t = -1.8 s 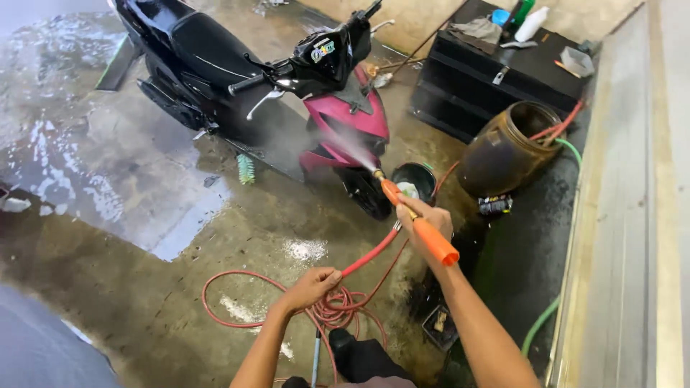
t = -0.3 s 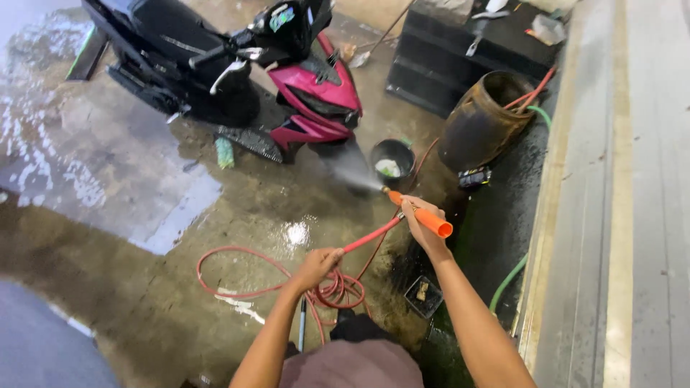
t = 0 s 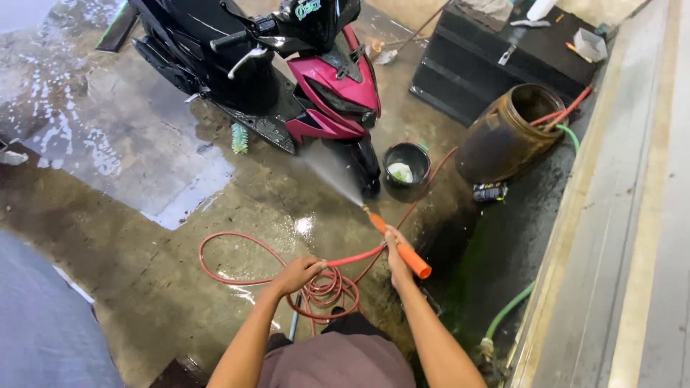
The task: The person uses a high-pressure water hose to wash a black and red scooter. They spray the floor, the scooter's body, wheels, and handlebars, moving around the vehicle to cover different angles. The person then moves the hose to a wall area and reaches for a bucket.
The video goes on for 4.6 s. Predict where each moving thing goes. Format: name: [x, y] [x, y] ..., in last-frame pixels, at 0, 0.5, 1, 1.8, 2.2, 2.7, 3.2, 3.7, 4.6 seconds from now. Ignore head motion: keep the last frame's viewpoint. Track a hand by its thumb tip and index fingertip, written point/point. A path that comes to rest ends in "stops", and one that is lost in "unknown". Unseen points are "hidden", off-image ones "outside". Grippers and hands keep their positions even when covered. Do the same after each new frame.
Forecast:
orange spray gun: [396, 241] [398, 254] [387, 244] [344, 272] [340, 251] [338, 224] [338, 216] [340, 226] [343, 203]
red water hose: [321, 265] [322, 267] [318, 255] [282, 257] [286, 245] [289, 219] [289, 217] [286, 222] [279, 225]
left hand: [323, 266]/[316, 277] [323, 271]/[313, 281] [319, 257]/[311, 266] [283, 258]/[285, 262] [288, 247]/[289, 247] [292, 219]/[294, 220] [293, 218]/[295, 218] [289, 223]/[292, 223] [280, 226]/[282, 230]
right hand: [386, 230]/[383, 225] [387, 240]/[389, 235] [381, 233]/[387, 227] [348, 265]/[344, 263] [342, 245]/[339, 242] [342, 217]/[338, 217] [343, 210]/[337, 211] [343, 218]/[342, 217] [332, 197]/[336, 190]

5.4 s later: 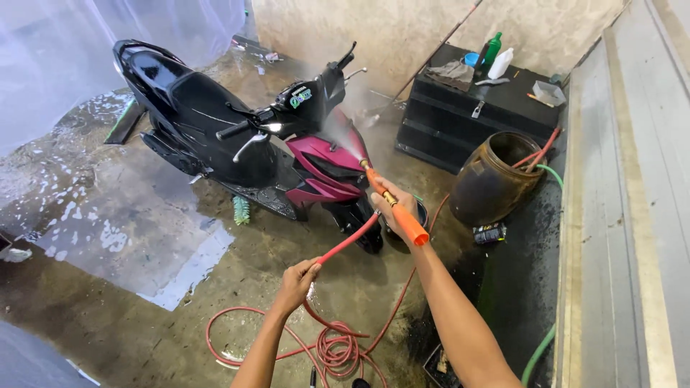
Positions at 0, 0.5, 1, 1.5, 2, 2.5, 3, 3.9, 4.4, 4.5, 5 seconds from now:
orange spray gun: [392, 203] [375, 190] [360, 188] [398, 201] [393, 210] [383, 215] [349, 211] [324, 227] [327, 231] [331, 234] [352, 232]
red water hose: [316, 264] [314, 262] [305, 262] [332, 265] [327, 271] [324, 279] [297, 280] [277, 280] [280, 283] [281, 284] [309, 297]
left hand: [318, 268]/[325, 260] [315, 266]/[321, 257] [307, 264]/[313, 257] [335, 267]/[340, 267] [329, 272]/[335, 275] [324, 280]/[331, 282] [299, 281]/[304, 284] [281, 280]/[287, 277] [284, 283]/[290, 281] [286, 284]/[290, 282] [311, 299]/[315, 302]
right hand: [372, 197]/[375, 182] [355, 189]/[356, 169] [343, 190]/[344, 169] [381, 199]/[382, 178] [374, 210]/[377, 195] [365, 215]/[366, 198] [331, 214]/[333, 193] [304, 229]/[304, 212] [309, 234]/[307, 217] [313, 234]/[312, 217] [336, 234]/[333, 219]

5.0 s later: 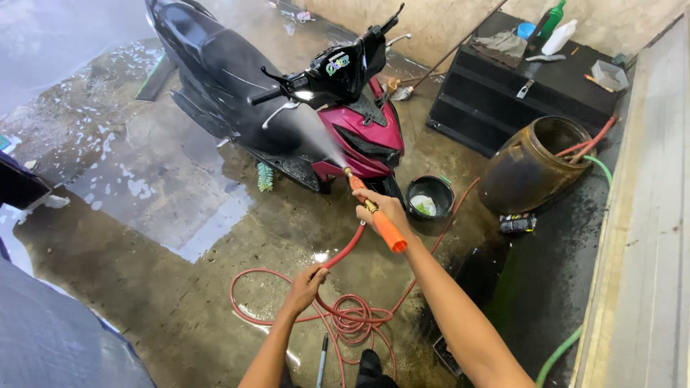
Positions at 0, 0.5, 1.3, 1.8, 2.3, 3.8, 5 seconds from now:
orange spray gun: [373, 210] [384, 204] [404, 200] [386, 198] [369, 196] [385, 210] [321, 205]
red water hose: [323, 268] [319, 249] [333, 244] [328, 252] [320, 255] [321, 268] [284, 268]
left hand: [325, 270]/[329, 273] [321, 251]/[325, 253] [336, 246]/[338, 249] [332, 253]/[329, 263] [322, 254]/[321, 266] [333, 270]/[323, 274] [288, 268]/[285, 279]
right hand: [356, 211]/[355, 195] [367, 201]/[368, 180] [388, 195]/[391, 177] [370, 199]/[370, 177] [351, 200]/[351, 181] [383, 212]/[368, 186] [302, 210]/[310, 181]

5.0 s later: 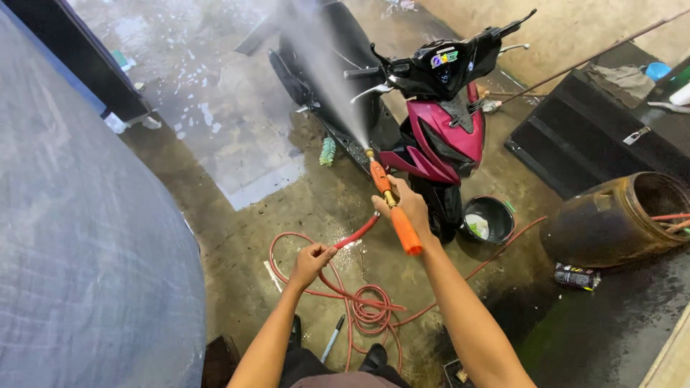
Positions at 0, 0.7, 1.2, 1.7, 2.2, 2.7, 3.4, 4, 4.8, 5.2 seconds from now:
orange spray gun: [391, 203] [384, 202] [381, 204] [383, 201] [413, 203] [451, 237] [539, 336] [481, 310] [458, 313] [509, 384]
red water hose: [332, 249] [334, 257] [333, 259] [332, 253] [350, 248] [382, 286] [435, 343] [428, 358] [392, 339] [417, 381]
left hand: [336, 250]/[330, 260] [338, 257]/[333, 269] [337, 259]/[332, 273] [335, 251]/[330, 266] [359, 250]/[346, 255] [385, 288]/[374, 295] [448, 341]/[445, 350] [480, 302]/[473, 316] [458, 322]/[442, 323] [508, 376]/[499, 384]
right hand: [374, 202]/[388, 177] [364, 205]/[378, 183] [361, 208]/[375, 187] [361, 202]/[380, 180] [394, 202]/[406, 167] [435, 234]/[444, 216] [520, 320]/[542, 303] [500, 373]/[521, 345] [449, 340]/[458, 345] outside

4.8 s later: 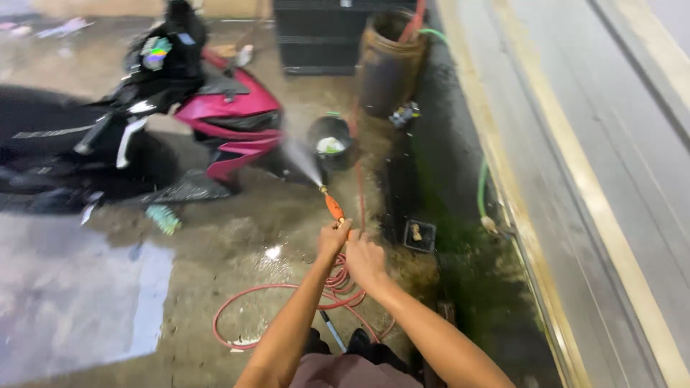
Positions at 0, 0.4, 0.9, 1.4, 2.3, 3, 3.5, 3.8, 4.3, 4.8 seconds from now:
orange spray gun: [341, 220] [391, 226] [462, 260] [581, 315] hidden hidden hidden hidden hidden hidden
red water hose: [337, 278] [368, 286] [432, 320] [468, 296] outside outside [425, 243] stops
left hand: [350, 223]/[345, 234] [389, 222]/[391, 231] [459, 264]/[461, 273] [573, 303]/[588, 289] outside outside outside outside [541, 132]/[552, 96] [410, 103]/[399, 74]
right hand: [348, 243]/[357, 238] [407, 244]/[391, 252] [488, 287]/[494, 275] [578, 268]/[533, 314] unknown

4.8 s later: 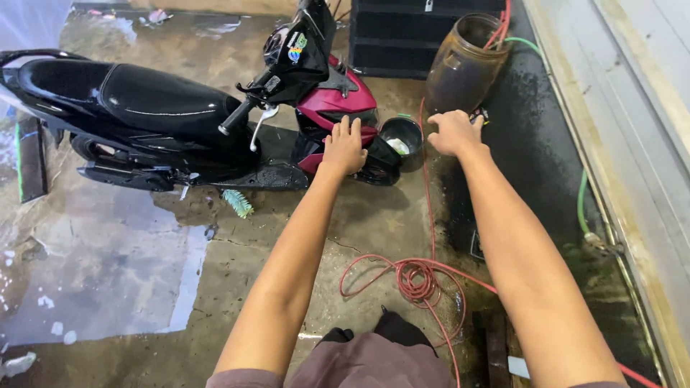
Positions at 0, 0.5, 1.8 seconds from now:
left hand: [364, 151]/[355, 119] [368, 125]/[361, 95] [421, 74]/[423, 53]
right hand: [434, 137]/[430, 123] [408, 101]/[405, 91] [436, 67]/[434, 61]

